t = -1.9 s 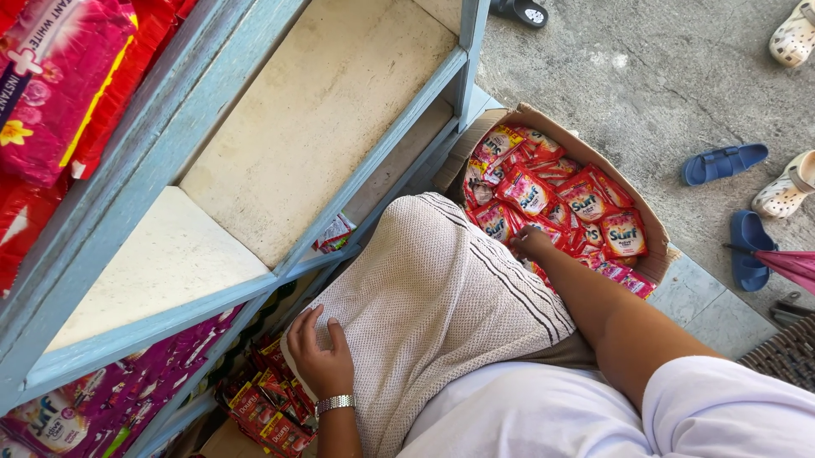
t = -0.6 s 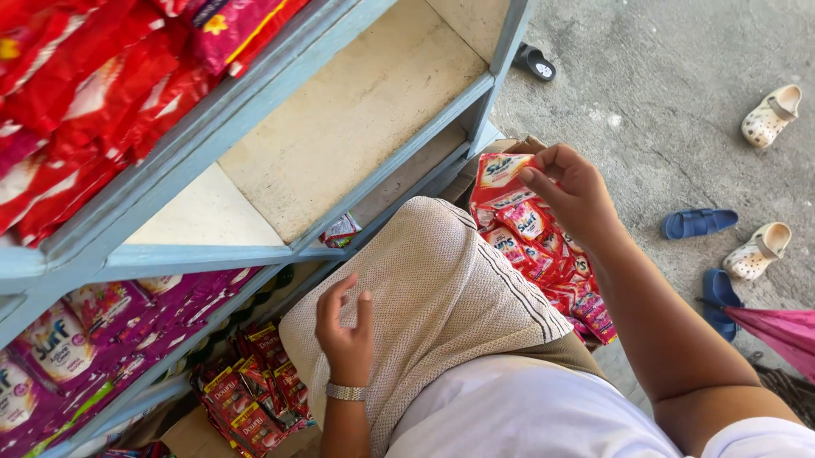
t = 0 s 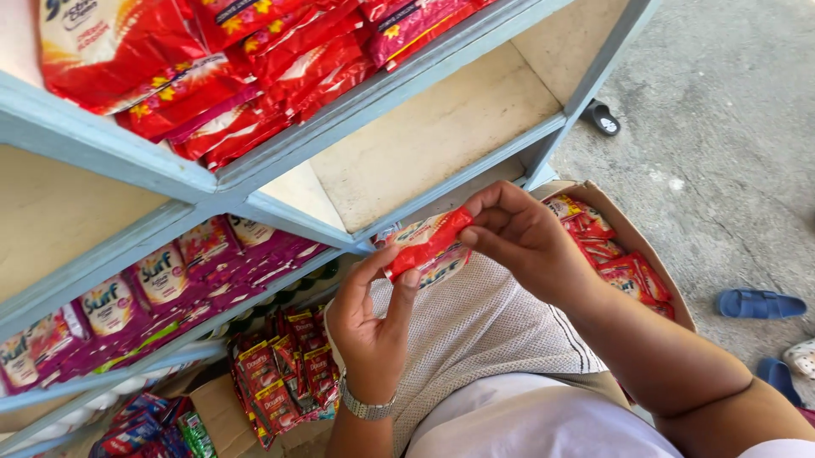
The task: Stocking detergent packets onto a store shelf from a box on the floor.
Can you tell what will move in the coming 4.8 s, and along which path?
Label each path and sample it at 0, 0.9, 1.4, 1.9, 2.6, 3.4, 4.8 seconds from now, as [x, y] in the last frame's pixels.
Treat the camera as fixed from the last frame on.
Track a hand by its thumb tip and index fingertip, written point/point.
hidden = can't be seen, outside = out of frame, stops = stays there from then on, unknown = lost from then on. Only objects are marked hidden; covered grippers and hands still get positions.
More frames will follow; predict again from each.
red Surf detergent twin sachet: [428, 247] [420, 279] [424, 280] [431, 277] [404, 289] [399, 303] [438, 304]
left hand: [416, 275]/[392, 243] [402, 301]/[384, 262] [406, 299]/[384, 267] [412, 296]/[403, 282] [374, 293]/[390, 292] [361, 272]/[374, 262] [435, 293]/[434, 287]
right hand: [470, 236]/[465, 219] [444, 276]/[428, 228] [454, 276]/[436, 243] [457, 273]/[444, 255] [428, 288]/[424, 280] [448, 371]/[434, 357] [451, 293]/[446, 268]

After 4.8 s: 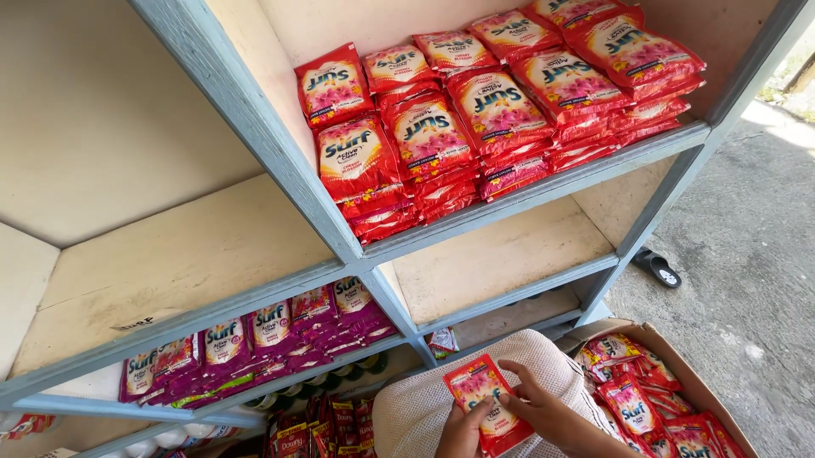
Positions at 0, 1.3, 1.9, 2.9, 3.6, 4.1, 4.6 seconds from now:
red Surf detergent twin sachet: [486, 403] [502, 268] [334, 16] [293, 68] [278, 61] hidden hidden
left hand: [484, 392]/[481, 387] [482, 305]/[460, 243] [319, 30]/outside [336, 94]/[303, 60] [366, 57]/outside [467, 387]/[483, 363] [421, 392]/[420, 375]
right hand: [502, 391]/[497, 367] [535, 293]/[532, 225] [357, 42]/outside [286, 43]/[285, 37] [394, 15]/outside [628, 322]/[612, 303] [639, 348]/[634, 338]

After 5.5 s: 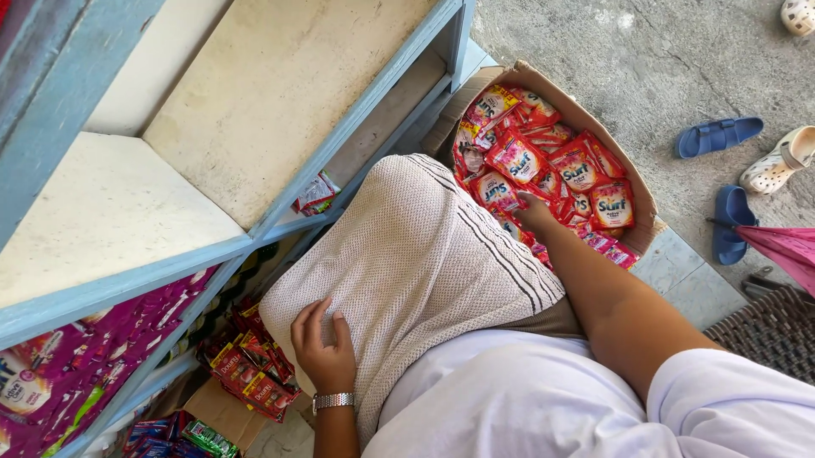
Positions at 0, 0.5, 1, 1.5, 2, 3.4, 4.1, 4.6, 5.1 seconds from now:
red Surf detergent twin sachet: [516, 159] [516, 159] [515, 156] [515, 151] [506, 153] outside outside outside outside
left hand: [336, 312]/[327, 298] [337, 311]/[330, 298] [336, 308]/[329, 297] [338, 308]/[333, 297] [339, 306]/[332, 295] [179, 365]/[207, 307] [245, 341]/[257, 321] [251, 345]/[257, 326] [261, 349]/[246, 317]
right hand: [511, 211]/[517, 195] [505, 219]/[507, 204] [504, 202]/[503, 179] [498, 194]/[506, 155] [522, 186]/[542, 148] [342, 402]/[276, 347] [349, 305]/[318, 274] [339, 284]/[329, 283] [343, 286]/[335, 280]

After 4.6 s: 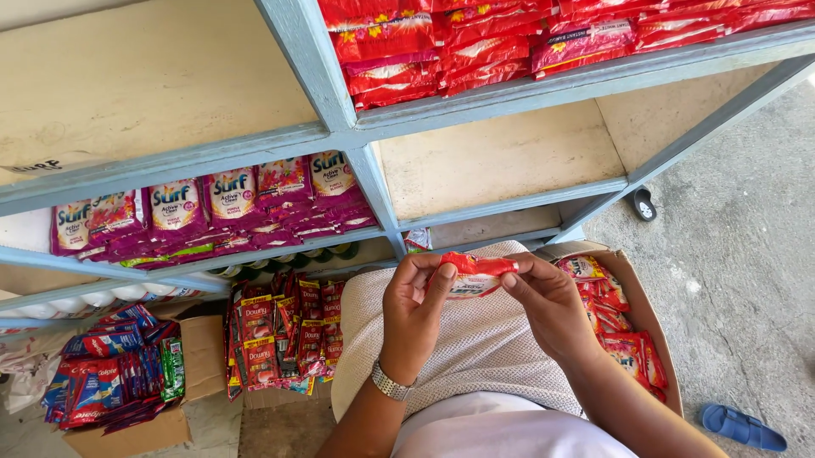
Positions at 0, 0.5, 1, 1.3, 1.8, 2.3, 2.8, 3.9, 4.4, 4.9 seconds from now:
red Surf detergent twin sachet: [475, 275] [478, 269] [472, 278] [478, 277] [474, 285] [453, 313] [440, 306] [453, 291] [456, 299] [460, 277]
left hand: [449, 271]/[447, 265] [447, 279]/[443, 255] [458, 291]/[453, 262] [462, 292]/[459, 275] [417, 281]/[420, 305] [420, 261]/[448, 265] [422, 271]/[433, 256] [448, 285]/[456, 281] [459, 295]/[463, 290] [443, 267]/[450, 257]
right hand: [510, 278]/[500, 274] [512, 281]/[505, 274] [499, 283]/[493, 267] [501, 283]/[501, 274] [500, 278]/[501, 272] [482, 374]/[473, 363] [473, 357]/[469, 343] [474, 316]/[467, 294] [479, 307]/[477, 294] [495, 298]/[497, 291]

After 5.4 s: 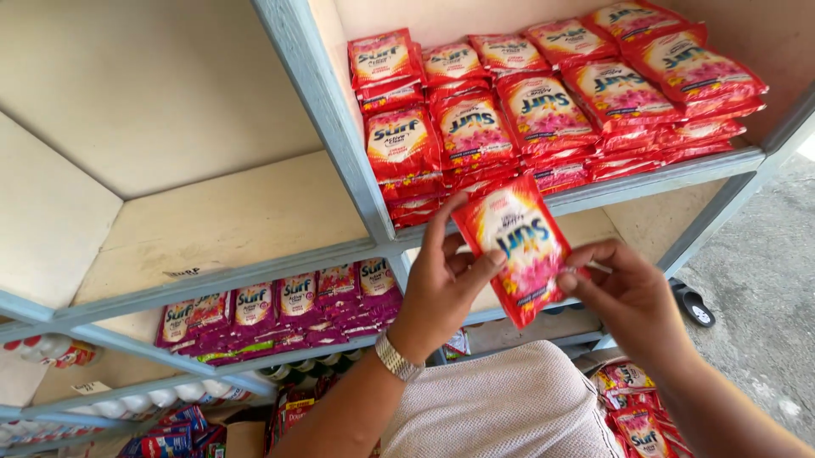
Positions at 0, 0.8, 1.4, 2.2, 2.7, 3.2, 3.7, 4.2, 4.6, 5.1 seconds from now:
red Surf detergent twin sachet: [516, 249] [463, 10] [455, 30] [462, 31] hidden hidden hidden hidden hidden hidden
left hand: [499, 256]/[467, 198] [438, 0]/outside [461, 26]/[449, 10] [469, 38]/outside [509, 346]/[514, 313] [483, 369]/[484, 347] [435, 392]/[430, 375] stops
right hand: [569, 281]/[571, 267] [489, 39]/[492, 27] [475, 44]/[479, 34] [497, 61]/[481, 29] [616, 176]/[614, 171] [627, 317]/[624, 306] [642, 411]/[641, 400] [605, 456]/[613, 447] [600, 455]/[596, 450] [605, 448]/[604, 443]

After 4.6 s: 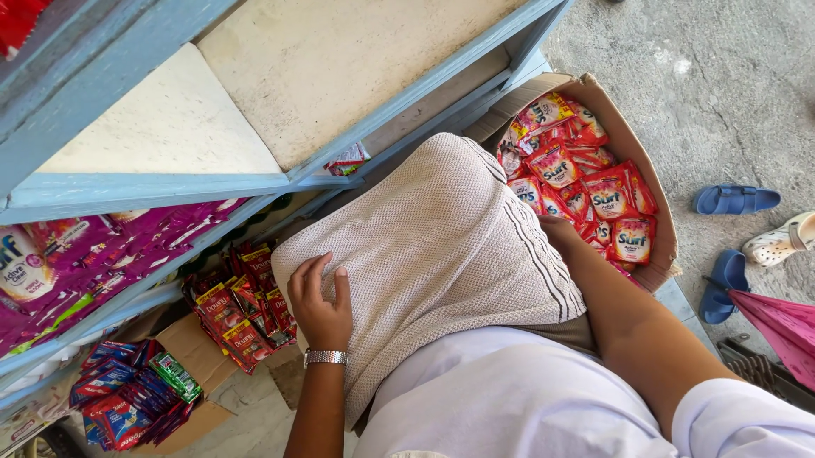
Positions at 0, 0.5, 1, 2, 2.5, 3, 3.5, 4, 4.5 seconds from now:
red Surf detergent twin sachet: hidden hidden hidden [548, 208] [569, 167] [551, 123] [359, 238] [351, 250] [343, 271]
left hand: [342, 269]/[330, 255] [343, 267]/[331, 255] [341, 267]/[330, 256] [341, 268]/[331, 257] [342, 270]/[330, 256] [370, 261]/[357, 237] [348, 274]/[320, 242] [331, 282]/[309, 256] [328, 294]/[302, 266]
right hand: [532, 225]/[528, 220] [536, 216]/[535, 210] [524, 228]/[524, 217] [564, 203]/[566, 199] [594, 158]/[593, 151] [606, 117]/[605, 92] [405, 237]/[385, 202] [394, 243]/[375, 207] [386, 259]/[361, 232]

